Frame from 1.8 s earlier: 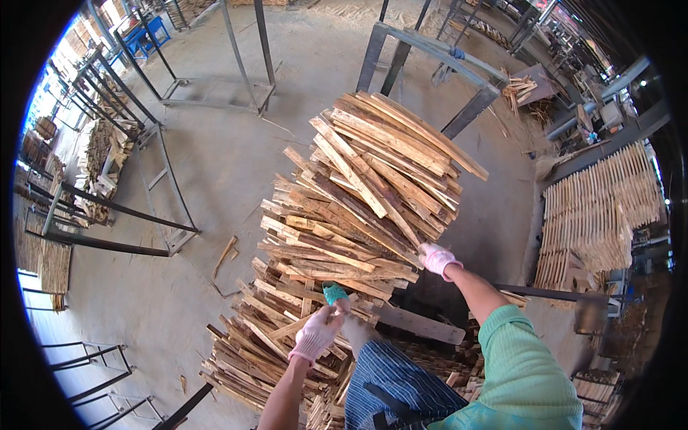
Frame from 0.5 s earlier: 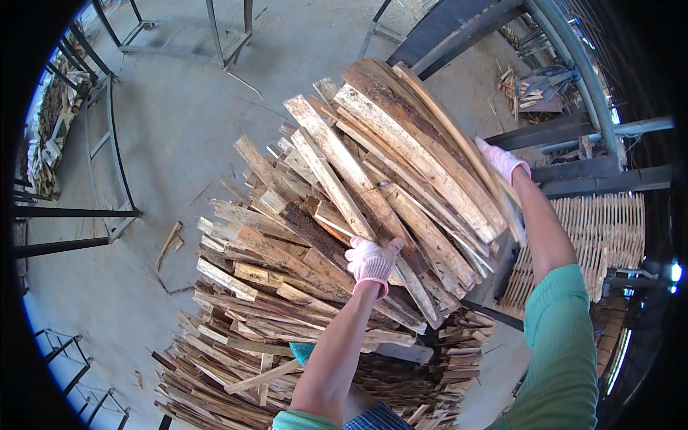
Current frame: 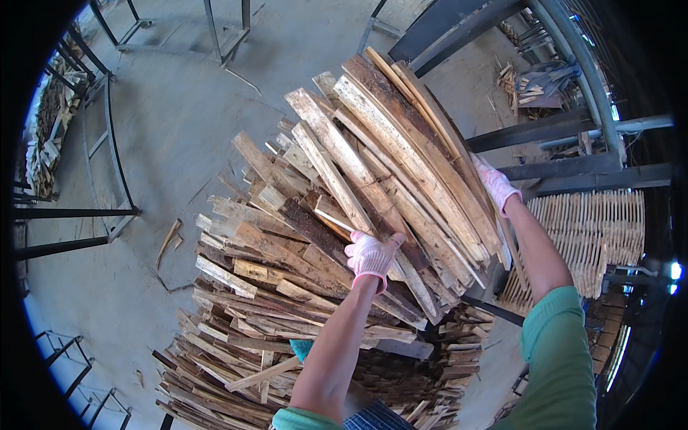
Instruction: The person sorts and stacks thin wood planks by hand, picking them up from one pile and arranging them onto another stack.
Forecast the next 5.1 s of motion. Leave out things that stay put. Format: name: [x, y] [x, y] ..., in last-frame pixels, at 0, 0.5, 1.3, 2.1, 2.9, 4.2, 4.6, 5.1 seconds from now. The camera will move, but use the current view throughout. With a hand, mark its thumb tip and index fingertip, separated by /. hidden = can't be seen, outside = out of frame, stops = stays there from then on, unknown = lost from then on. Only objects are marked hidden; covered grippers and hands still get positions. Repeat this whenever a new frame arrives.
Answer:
bundle of thin wood planks: [400, 177] [382, 191] [377, 213] [357, 259] [380, 285] outside hidden hidden
left hand: [400, 236]/[350, 238] [392, 239]/[372, 248] [396, 254]/[365, 252] [368, 323]/[339, 300] [396, 359]/[377, 328] outside unknown
right hand: [474, 158]/[468, 157] [448, 194]/[466, 179] [421, 238]/[443, 201] [387, 276]/[396, 259] [429, 288]/[418, 286] outside unknown

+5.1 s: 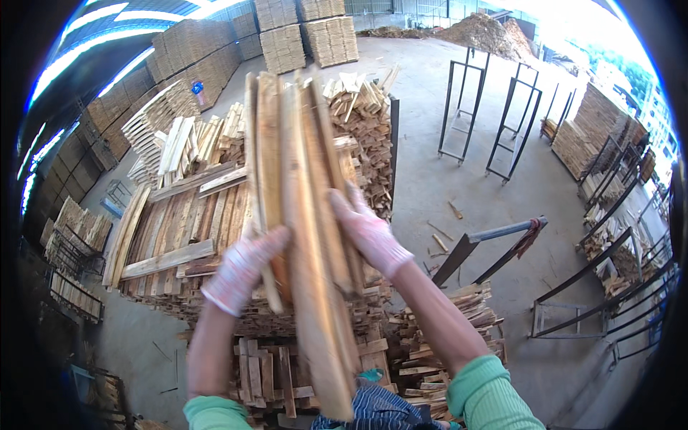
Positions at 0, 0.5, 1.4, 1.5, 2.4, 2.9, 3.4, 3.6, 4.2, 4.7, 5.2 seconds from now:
bundle of thin wood planks: [301, 215] [264, 230] hidden hidden hidden hidden hidden hidden hidden hidden hidden
left hand: [289, 232]/[278, 220] [225, 200]/[202, 166] [485, 402]/[492, 395] [481, 413]/[485, 406] outside/[455, 429] outside/[459, 425] outside outside outside outside [453, 429]/[446, 429]
right hand: [335, 197]/[350, 188] [298, 250]/[309, 219] outside outside outside outside outside outside outside outside outside

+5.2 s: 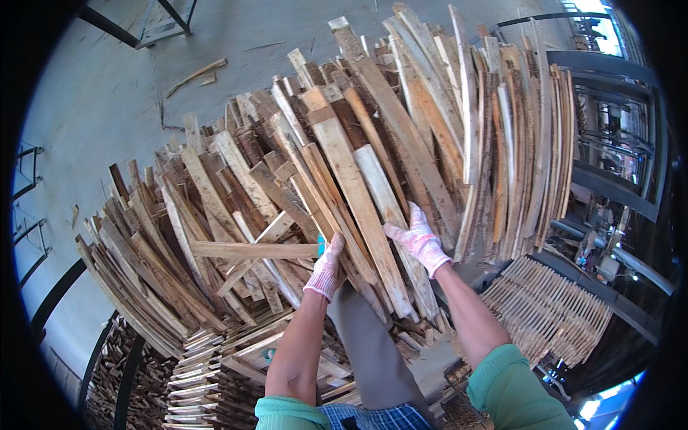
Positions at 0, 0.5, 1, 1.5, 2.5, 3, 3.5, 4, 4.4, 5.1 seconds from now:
bundle of mixed brown and pale planks: [355, 210] [356, 225] [334, 311] [265, 422] hidden hidden hidden hidden hidden hidden
left hand: [339, 235]/[340, 230] [352, 265]/[346, 241] [363, 392]/[372, 359] outside unknown
right hand: [384, 228]/[410, 203] [402, 232]/[415, 209] [416, 363]/[408, 298] outside unknown

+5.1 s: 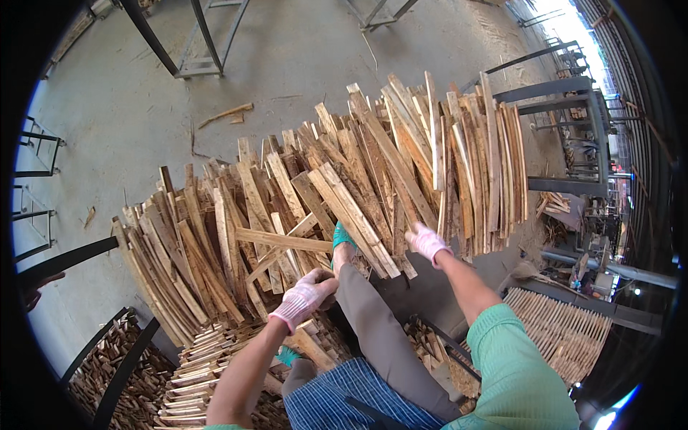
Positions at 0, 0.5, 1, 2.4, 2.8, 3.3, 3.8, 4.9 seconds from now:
bundle of flat tan planks: [371, 199] [371, 199] [371, 190] [371, 200] [369, 210] [391, 239] [324, 273] hidden
left hand: [338, 284]/[334, 283] [346, 231]/[333, 231] [370, 206]/[343, 206] [370, 221]/[353, 216] [376, 232]/[378, 227] [400, 272]/[397, 264] [374, 344]/[345, 319] unknown
right hand: [406, 236]/[414, 225] [395, 191]/[421, 175] [381, 210]/[404, 189] [381, 221]/[390, 223] [393, 224]/[406, 218] [418, 253]/[413, 237] [386, 317]/[375, 272] unknown

